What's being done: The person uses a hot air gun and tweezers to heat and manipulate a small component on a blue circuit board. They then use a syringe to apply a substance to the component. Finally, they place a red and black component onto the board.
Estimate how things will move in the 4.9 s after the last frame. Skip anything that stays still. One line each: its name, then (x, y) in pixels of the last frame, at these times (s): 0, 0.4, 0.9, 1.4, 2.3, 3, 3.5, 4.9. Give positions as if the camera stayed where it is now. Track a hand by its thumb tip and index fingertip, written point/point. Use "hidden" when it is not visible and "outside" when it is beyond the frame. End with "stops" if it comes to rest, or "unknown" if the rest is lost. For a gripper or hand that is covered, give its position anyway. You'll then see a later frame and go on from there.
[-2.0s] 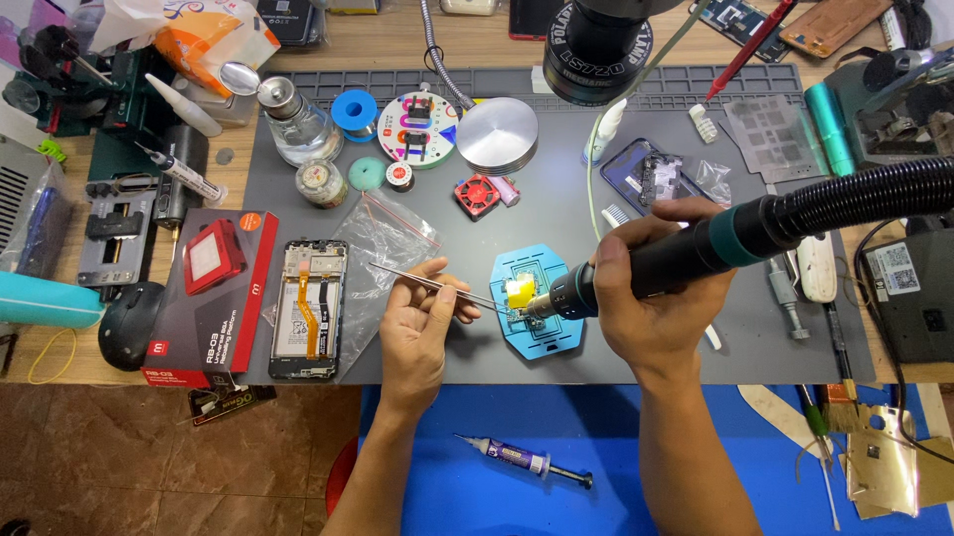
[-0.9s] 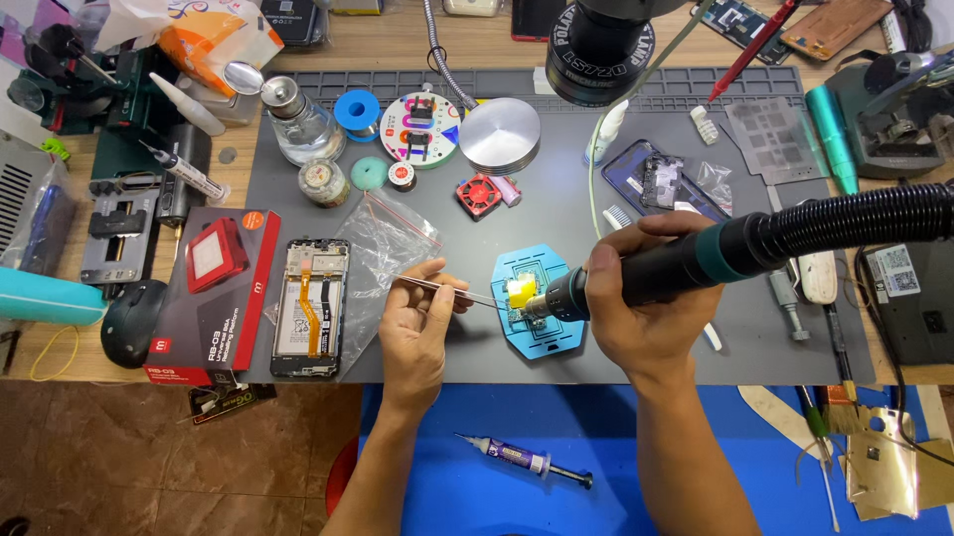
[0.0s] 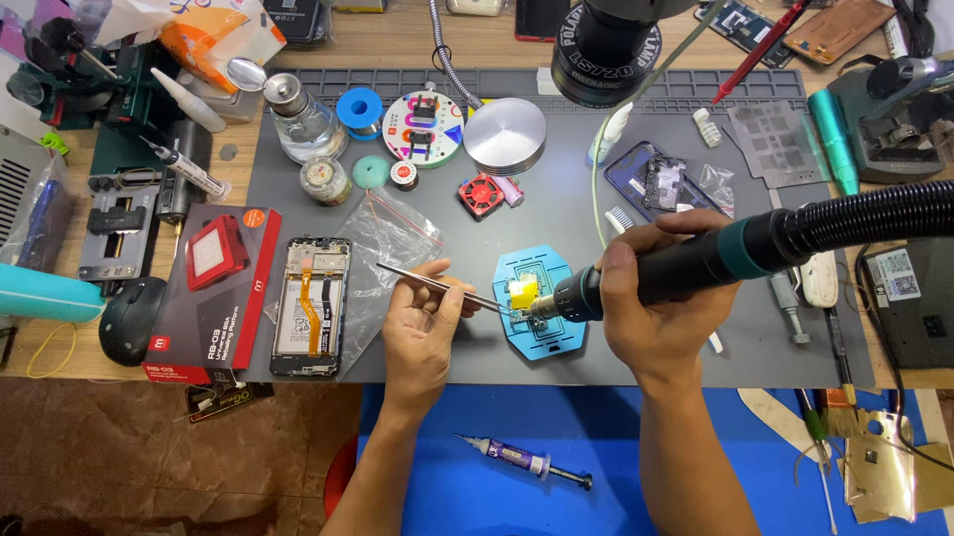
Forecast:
black and teal hot air gun: (681, 268) (684, 267) (680, 269) (674, 279) (667, 281) (673, 278) (665, 282) (674, 278)
left hand: (458, 292)/(448, 265) (459, 291)/(450, 264) (453, 289)/(445, 265) (450, 289)/(443, 265) stops
right hand: (614, 240)/(662, 221) (616, 239)/(665, 219) (606, 243)/(654, 221) (599, 251)/(644, 230) (592, 255)/(634, 232) (596, 251)/(640, 230) (590, 254)/(632, 234) (601, 250)/(644, 232)

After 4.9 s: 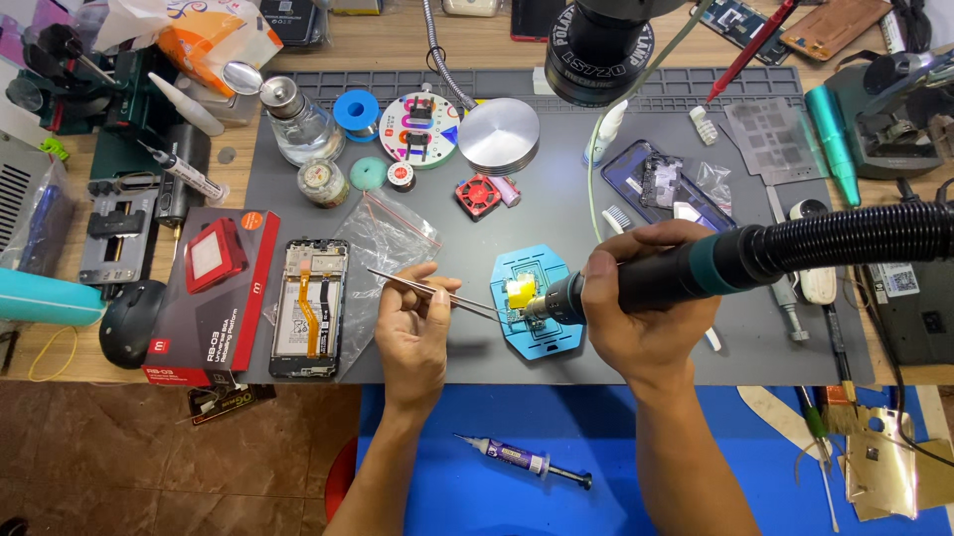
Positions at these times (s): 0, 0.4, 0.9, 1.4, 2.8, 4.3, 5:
metal tweezers: (434, 293) (432, 296) (433, 291) (434, 289) (433, 291) (418, 291) (434, 268)
left hand: (441, 293)/(433, 269) (433, 294)/(430, 275) (436, 290)/(430, 260) (437, 289)/(426, 253) (441, 289)/(431, 259) (428, 293)/(416, 274) (536, 481)/(537, 455)

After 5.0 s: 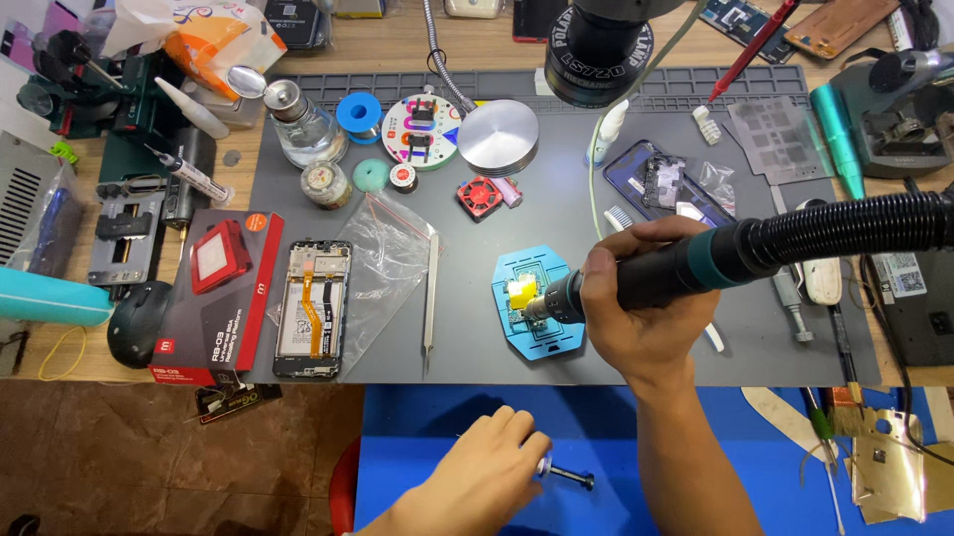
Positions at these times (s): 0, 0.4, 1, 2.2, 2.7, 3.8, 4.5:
purple-labeled flux syringe: (537, 465) (544, 492) (409, 324) (455, 308) (454, 308) (400, 316) (382, 278)
left hand: (537, 482)/(539, 456) (538, 488)/(540, 484) (286, 320)/(405, 344) (382, 293)/(447, 329) (383, 292)/(448, 329) (297, 340)/(405, 332) (393, 279)/(382, 258)

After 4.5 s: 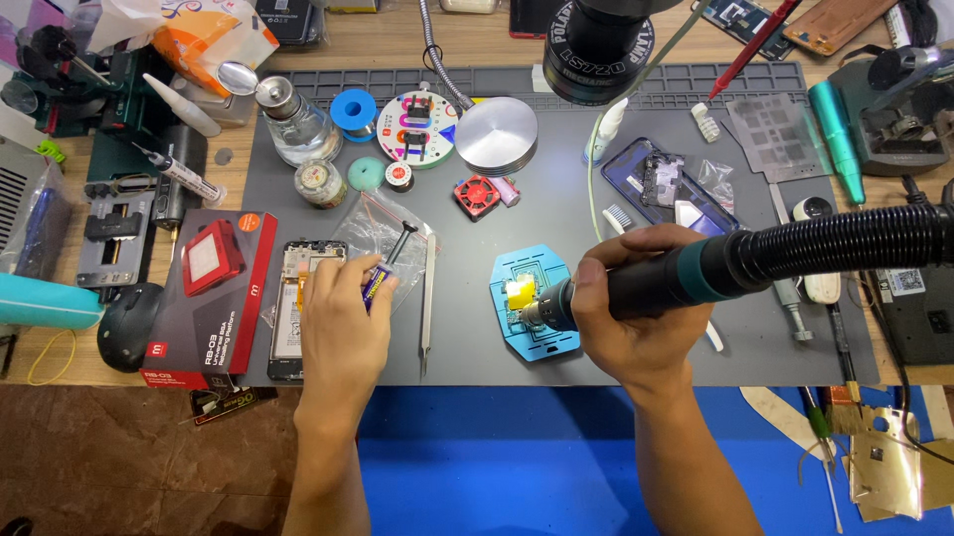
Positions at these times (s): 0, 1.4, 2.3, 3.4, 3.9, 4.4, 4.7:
metal tweezers: (426, 302) (439, 291) stops
left hand: (388, 280)/(377, 257) (436, 307)/(426, 288) (431, 275)/(414, 267) (428, 283)/(416, 267) (431, 283)/(419, 263) stops

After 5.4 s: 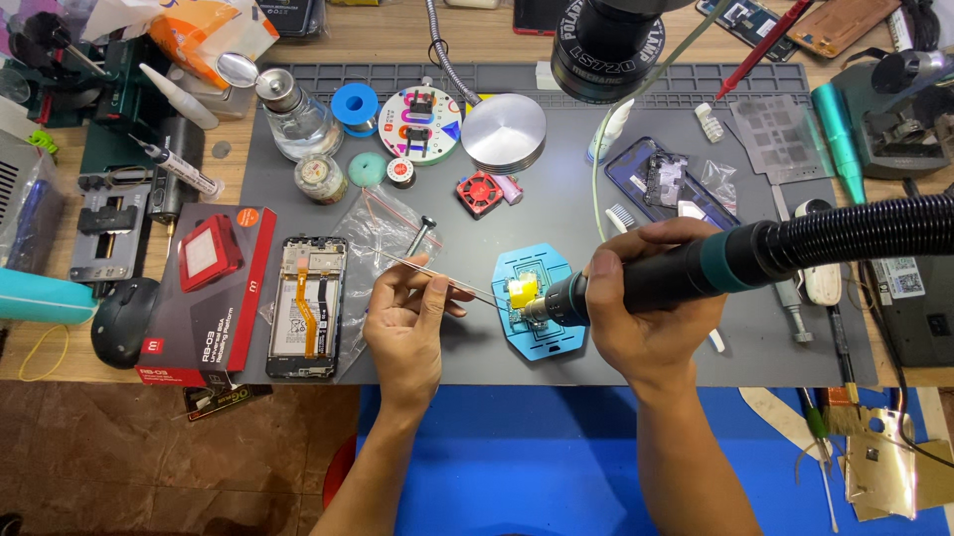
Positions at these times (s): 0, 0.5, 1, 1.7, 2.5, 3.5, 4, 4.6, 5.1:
black and teal hot air gun: (677, 275) (682, 276) (687, 272) (689, 269) (687, 272) (686, 271) (692, 266) (690, 260) (690, 257)
left hand: (440, 280)/(426, 260) (440, 282)/(428, 263) (444, 281)/(433, 264) (450, 279)/(437, 262) (455, 276)/(442, 263) stops
right hand: (600, 245)/(644, 228) (604, 244)/(652, 228) (613, 240)/(659, 227) (614, 239)/(661, 225) (612, 241)/(663, 221) (611, 241)/(661, 223) (618, 237)/(669, 220) (618, 233)/(668, 216) (621, 228)/(669, 211)

